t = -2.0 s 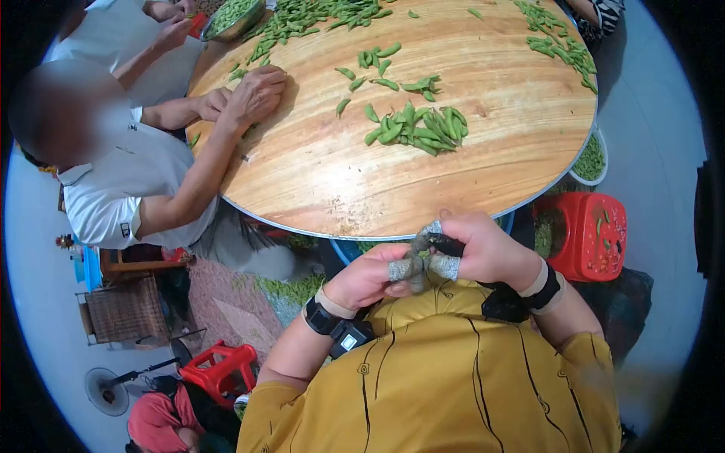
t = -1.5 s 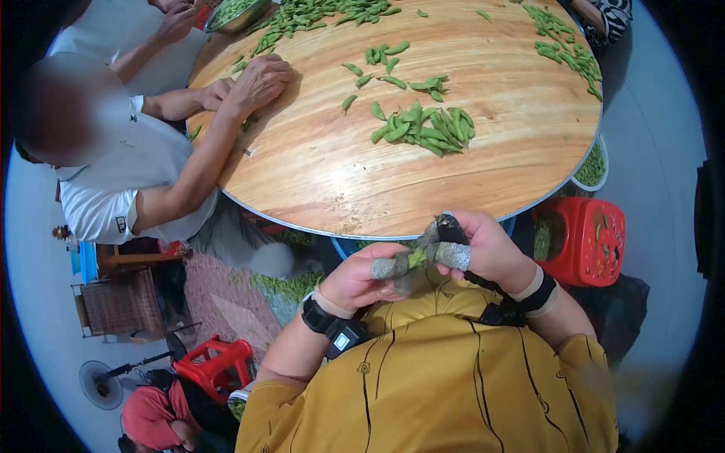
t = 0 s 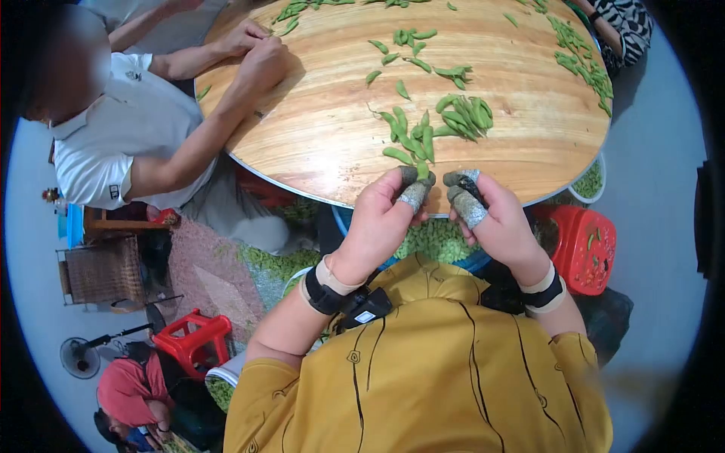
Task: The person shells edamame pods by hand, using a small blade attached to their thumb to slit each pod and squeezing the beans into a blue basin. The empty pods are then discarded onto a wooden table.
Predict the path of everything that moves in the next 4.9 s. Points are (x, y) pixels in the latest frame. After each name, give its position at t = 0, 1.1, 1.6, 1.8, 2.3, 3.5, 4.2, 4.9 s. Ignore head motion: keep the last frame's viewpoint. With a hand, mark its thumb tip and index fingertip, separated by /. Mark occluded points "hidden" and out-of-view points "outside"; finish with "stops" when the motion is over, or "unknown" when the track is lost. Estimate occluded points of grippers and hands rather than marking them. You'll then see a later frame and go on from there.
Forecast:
green edamame pod: (423, 171) (448, 188) (456, 194) (452, 193) (439, 199) hidden hidden hidden
green edamame pod: (428, 144) (428, 144) (428, 144) (428, 144) (428, 144) (434, 169) (440, 188) (446, 203)
left hand: (418, 191)/(431, 182) (439, 207)/(444, 207) (434, 203)/(451, 206) (440, 197)/(449, 203) (428, 219)/(433, 212) (368, 264)/(374, 245) (438, 210)/(449, 205) (442, 221)/(448, 228)
right hand: (463, 204)/(448, 186) (467, 216)/(449, 208) (473, 208)/(449, 193) (469, 215)/(449, 195) (469, 229)/(445, 211) (450, 191)/(448, 174) (474, 218)/(457, 185) (473, 215)/(449, 206)

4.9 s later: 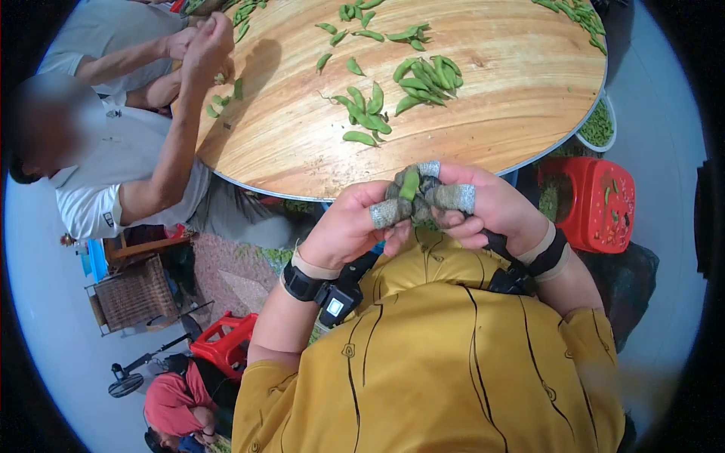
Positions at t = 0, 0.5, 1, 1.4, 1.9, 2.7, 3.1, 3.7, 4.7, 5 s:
green edamame pod: (409, 183) (411, 180) (415, 196) (415, 264) (398, 232) (406, 246) (353, 245) hidden hidden hidden
green edamame pod: (359, 137) (359, 137) (359, 137) (359, 137) (359, 137) (359, 137) (359, 137) (357, 169) (388, 175) (393, 177)
left hand: (403, 205)/(411, 211) (407, 203)/(410, 207) (392, 231)/(418, 217) (387, 268)/(400, 264) (380, 234)/(389, 239) (387, 257)/(401, 261) (333, 258)/(336, 260) (347, 213)/(361, 199) (378, 199)/(387, 191) (387, 200)/(395, 190)
right hand: (435, 195)/(407, 187) (436, 195)/(413, 193) (429, 207)/(424, 177) (432, 255)/(438, 237) (421, 229)/(421, 216) (417, 244)/(408, 229) (425, 223)/(421, 210) (362, 174)/(356, 163) (418, 192)/(398, 174) (427, 206)/(395, 179)

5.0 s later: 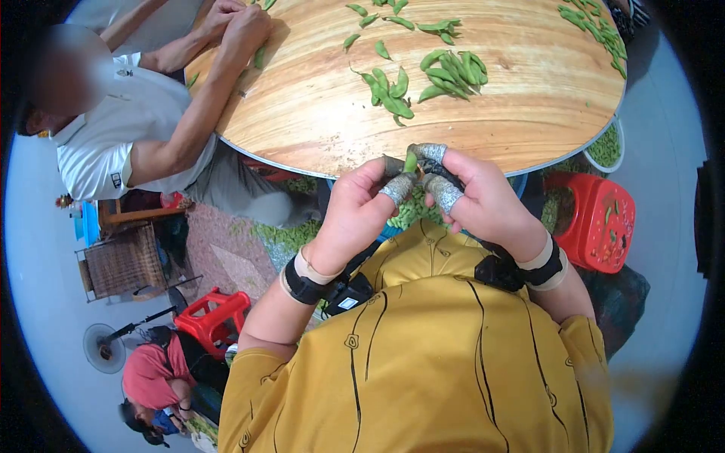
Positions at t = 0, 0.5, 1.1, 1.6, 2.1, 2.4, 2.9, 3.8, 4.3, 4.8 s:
green edamame pod: (410, 162) (419, 176) (420, 177) (410, 195) (413, 199) (413, 205) (367, 236) hidden hidden hidden
green edamame pod: hidden hidden hidden hidden hidden hidden hidden (425, 125) (442, 144) (441, 158)
left hand: (404, 183)/(412, 174) (417, 195)/(421, 190) (416, 194)/(430, 199) (398, 209)/(409, 212) (401, 214)/(411, 213) (403, 221)/(406, 217) (356, 241)/(344, 240) (434, 151)/(452, 138) (438, 169)/(445, 155) (429, 176)/(434, 163)
right hand: (444, 193)/(415, 163) (441, 187)/(417, 176) (449, 194)/(435, 176) (450, 209)/(457, 197) (447, 209)/(448, 193) (433, 216)/(441, 204) (450, 190)/(451, 177) (454, 140)/(447, 146) (477, 184)/(455, 146) (474, 180)/(447, 147)

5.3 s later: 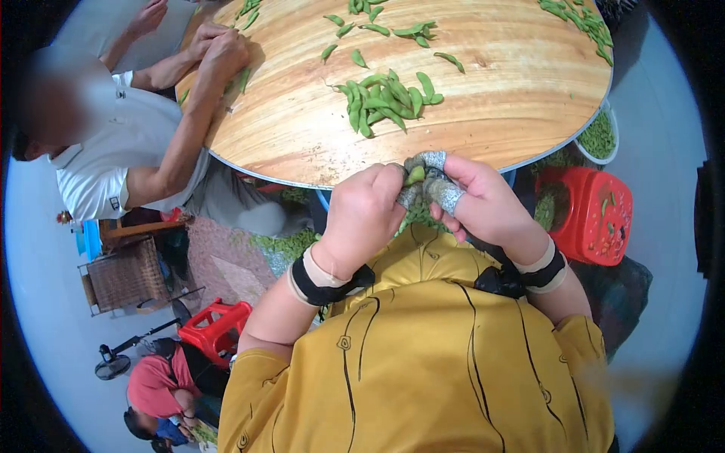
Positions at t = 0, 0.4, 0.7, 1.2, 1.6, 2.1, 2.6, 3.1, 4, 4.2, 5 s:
green edamame pod: (416, 176) (421, 183) (422, 197) (405, 207) (394, 189) (407, 190) (410, 210) hidden hidden hidden hidden
green edamame pod: (426, 85) (426, 85) (426, 85) (426, 85) (426, 85) (426, 85) (426, 85) (426, 85) (419, 162) (423, 165) (414, 172)
left hand: (397, 197)/(393, 189) (409, 200)/(421, 203) (406, 220)/(420, 220) (386, 228)/(405, 222) (379, 217)/(390, 215) (392, 202)/(405, 214) (402, 229)/(408, 237) (321, 257)/(307, 251) (405, 182)/(418, 171) (409, 185)/(422, 171) (393, 194)/(394, 179)
right hand: (435, 190)/(415, 183) (440, 193)/(419, 186) (433, 207)/(435, 184) (425, 216)/(429, 198) (437, 220)/(443, 206) (430, 192)/(427, 171) (416, 220)/(414, 215) (440, 99)/(445, 96) (448, 193)/(424, 162) (443, 187)/(423, 158) (440, 195)/(411, 171)

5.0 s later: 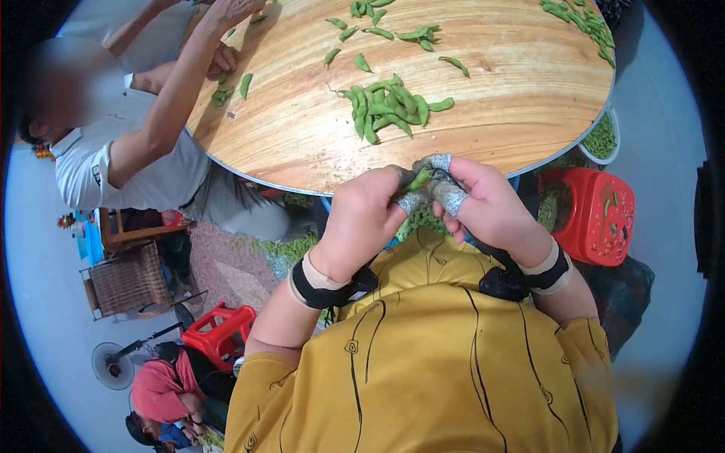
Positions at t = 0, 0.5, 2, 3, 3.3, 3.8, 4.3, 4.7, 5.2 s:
green edamame pod: (420, 178) (416, 179) (410, 209) hidden hidden hidden hidden hidden hidden
green edamame pod: (442, 105) (442, 105) (442, 105) (452, 149) (445, 154) (445, 163) (440, 161) (450, 187) (435, 178)
left hand: (399, 201)/(401, 186) (405, 179)/(415, 180) (386, 230)/(405, 214) (433, 170)/(444, 151) (433, 182)/(452, 178) (432, 185)/(442, 180) (420, 183)/(433, 171) (433, 188)/(452, 192) (406, 199)/(416, 187)
right hand: (447, 201)/(418, 177) (453, 201)/(421, 180) (437, 211)/(443, 194) (475, 161)/(465, 136) (475, 184)/(455, 151) (476, 190)/(451, 157) (471, 185)/(446, 159) (479, 188)/(452, 178) (469, 207)/(439, 185)

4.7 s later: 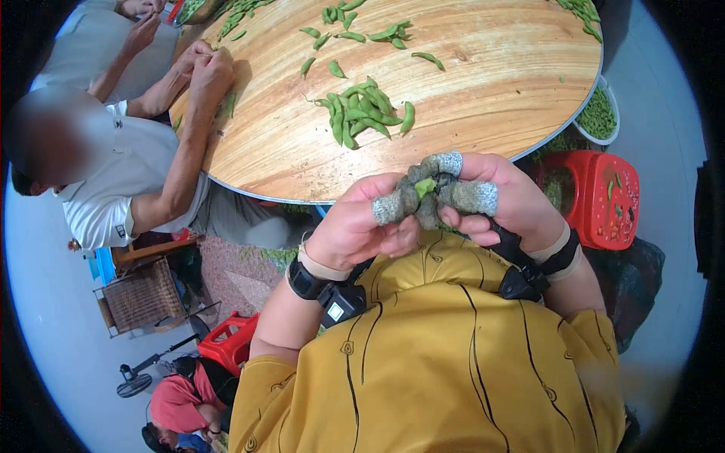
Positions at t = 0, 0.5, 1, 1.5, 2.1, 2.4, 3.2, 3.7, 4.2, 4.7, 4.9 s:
green edamame pod: (425, 187) (413, 178) (411, 190) (394, 189) (410, 207) (322, 254) hidden hidden hidden hidden hidden
green edamame pod: (408, 118) (408, 118) (408, 118) (408, 118) (408, 118) (408, 118) (418, 147) (405, 163) (412, 159) (414, 195) (411, 177)
left hand: (401, 191)/(425, 192) (385, 202)/(392, 189) (398, 200)/(415, 203) (374, 219)/(396, 204) (394, 232)/(408, 227) (319, 266)/(316, 260) (398, 179)/(397, 164) (410, 190)/(420, 181) (406, 189)/(416, 178) (397, 205)/(407, 205) (400, 198)/(398, 187)
right hand: (449, 186)/(421, 178) (447, 205)/(415, 185) (438, 194)/(414, 188) (438, 214)/(440, 195) (425, 212)/(427, 194) (423, 176)/(426, 160) (426, 148)/(439, 135) (424, 171)/(412, 170) (439, 193)/(411, 165) (434, 199)/(403, 182) (438, 198)/(409, 182)

